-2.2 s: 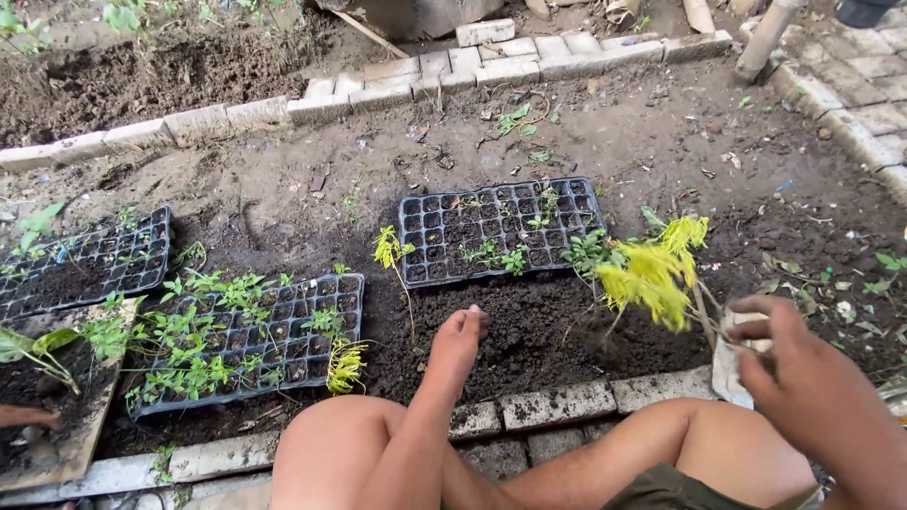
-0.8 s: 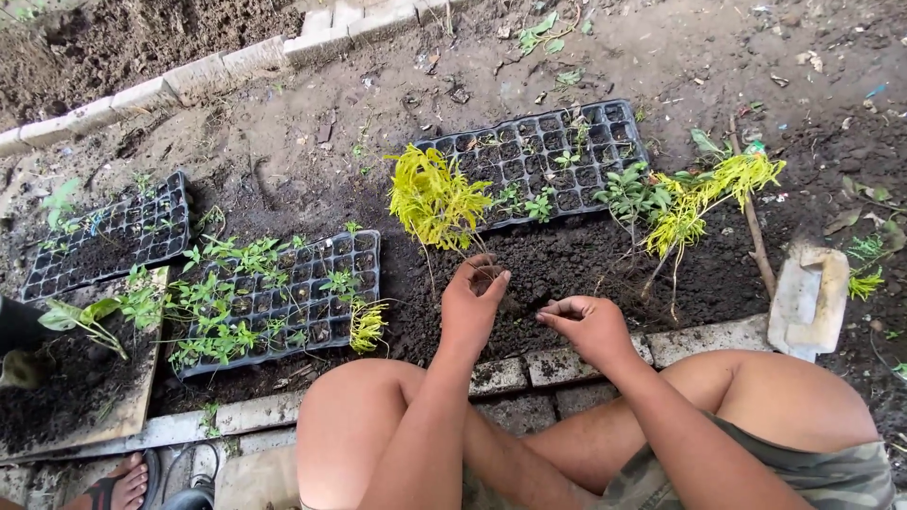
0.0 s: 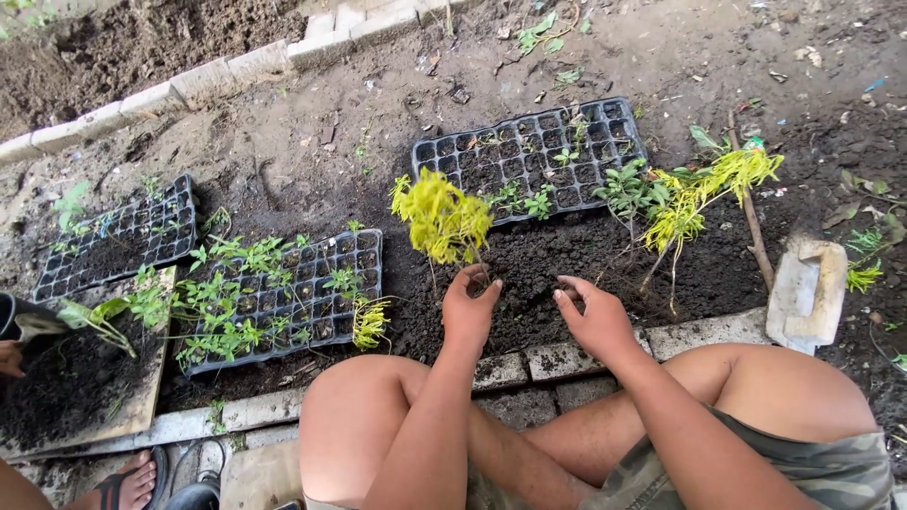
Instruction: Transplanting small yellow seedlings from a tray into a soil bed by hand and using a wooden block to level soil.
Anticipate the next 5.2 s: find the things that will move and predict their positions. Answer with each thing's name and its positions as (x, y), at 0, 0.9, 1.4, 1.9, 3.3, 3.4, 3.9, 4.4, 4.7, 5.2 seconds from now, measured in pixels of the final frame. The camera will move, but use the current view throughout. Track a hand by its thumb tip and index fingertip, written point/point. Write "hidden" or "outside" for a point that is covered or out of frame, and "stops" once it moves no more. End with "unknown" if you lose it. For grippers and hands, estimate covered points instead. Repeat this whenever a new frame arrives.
bushy yellow-leaved seedling: (446, 222) (470, 260) (460, 246) (419, 238) (431, 233) (432, 233) (433, 232) (432, 233) (430, 232) (444, 243)
left hand: (496, 280)/(479, 267) (498, 310)/(482, 301) (491, 300)/(482, 293) (468, 277)/(457, 273) (474, 276)/(461, 272) (474, 276)/(460, 272) (473, 276)/(459, 273) (472, 277)/(458, 273) (472, 278)/(459, 275) (474, 291)/(466, 286)
right hand: (562, 291)/(563, 279) (559, 297)/(561, 281) (546, 312)/(550, 293) (474, 350)/(477, 319) (460, 350)/(470, 323) (459, 349)/(468, 325) (458, 352)/(472, 326) (457, 351)/(470, 330) (460, 351)/(474, 336) (484, 339)/(488, 319)

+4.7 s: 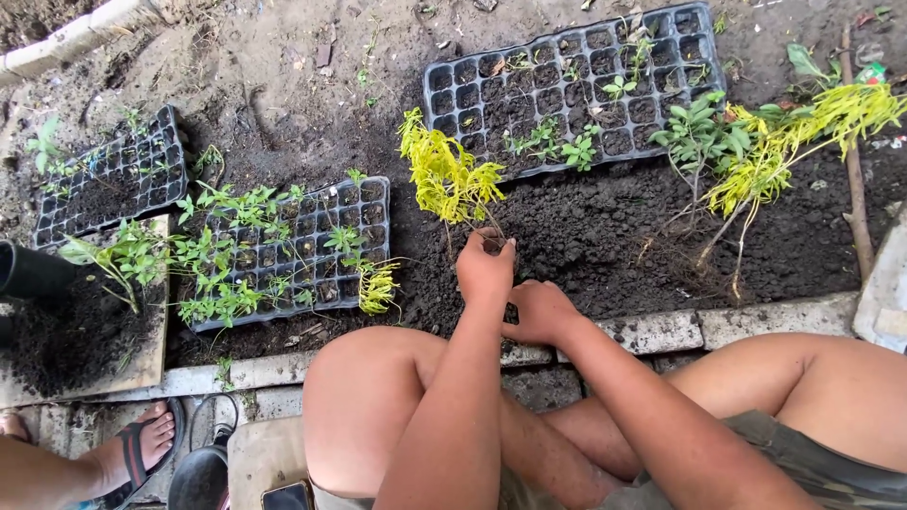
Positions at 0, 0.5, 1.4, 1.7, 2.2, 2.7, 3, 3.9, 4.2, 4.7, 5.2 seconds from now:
bushy yellow-leaved seedling: (456, 184) (469, 196) (476, 217) (481, 215) (480, 218) (479, 213) (471, 221) (466, 241) (457, 244) stops
left hand: (507, 242)/(491, 235) (509, 254)/(498, 245) (502, 276)/(501, 275) (503, 278)/(502, 279) (505, 282)/(503, 276) (506, 272)/(508, 274) (516, 273)/(491, 251) (514, 290)/(493, 267) (511, 294)/(487, 268) (524, 272)/(499, 268) (502, 298)/(492, 252)
right hand: (492, 324)/(507, 302) (520, 312)/(525, 286) (538, 286)/(534, 259) (508, 321)/(516, 300) (534, 244)/(516, 206) (544, 269)/(525, 243) (550, 276)/(540, 234) (517, 312)/(519, 267) (544, 287)/(540, 242) (533, 317)/(523, 275) (539, 310)/(520, 271)

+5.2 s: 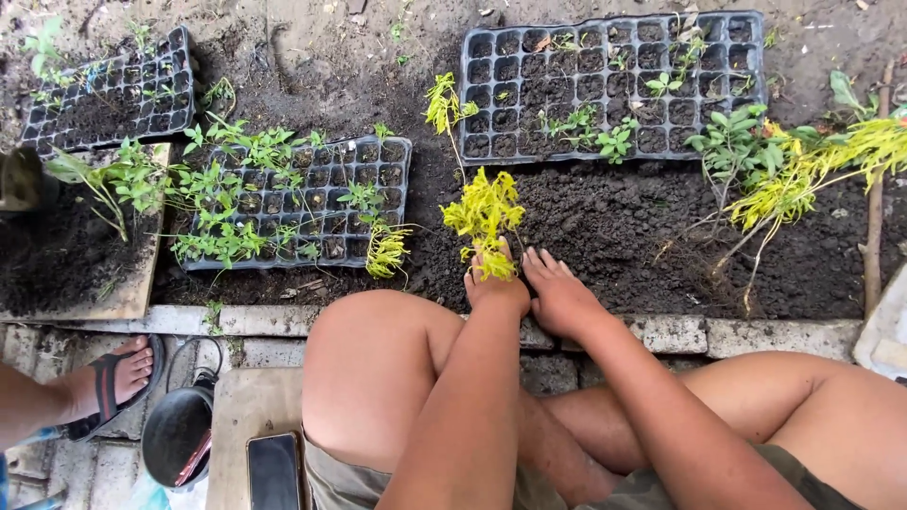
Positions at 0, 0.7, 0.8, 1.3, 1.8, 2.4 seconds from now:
left hand: (504, 281)/(499, 233) (507, 290)/(493, 269) (508, 295)/(491, 275) (515, 308)/(481, 263) (522, 304)/(497, 280) (553, 271)/(506, 267)
right hand: (540, 298)/(525, 257) (539, 308)/(527, 265) (533, 309)/(528, 270) (535, 314)/(528, 269) (535, 320)/(539, 282) (569, 315)/(560, 274)

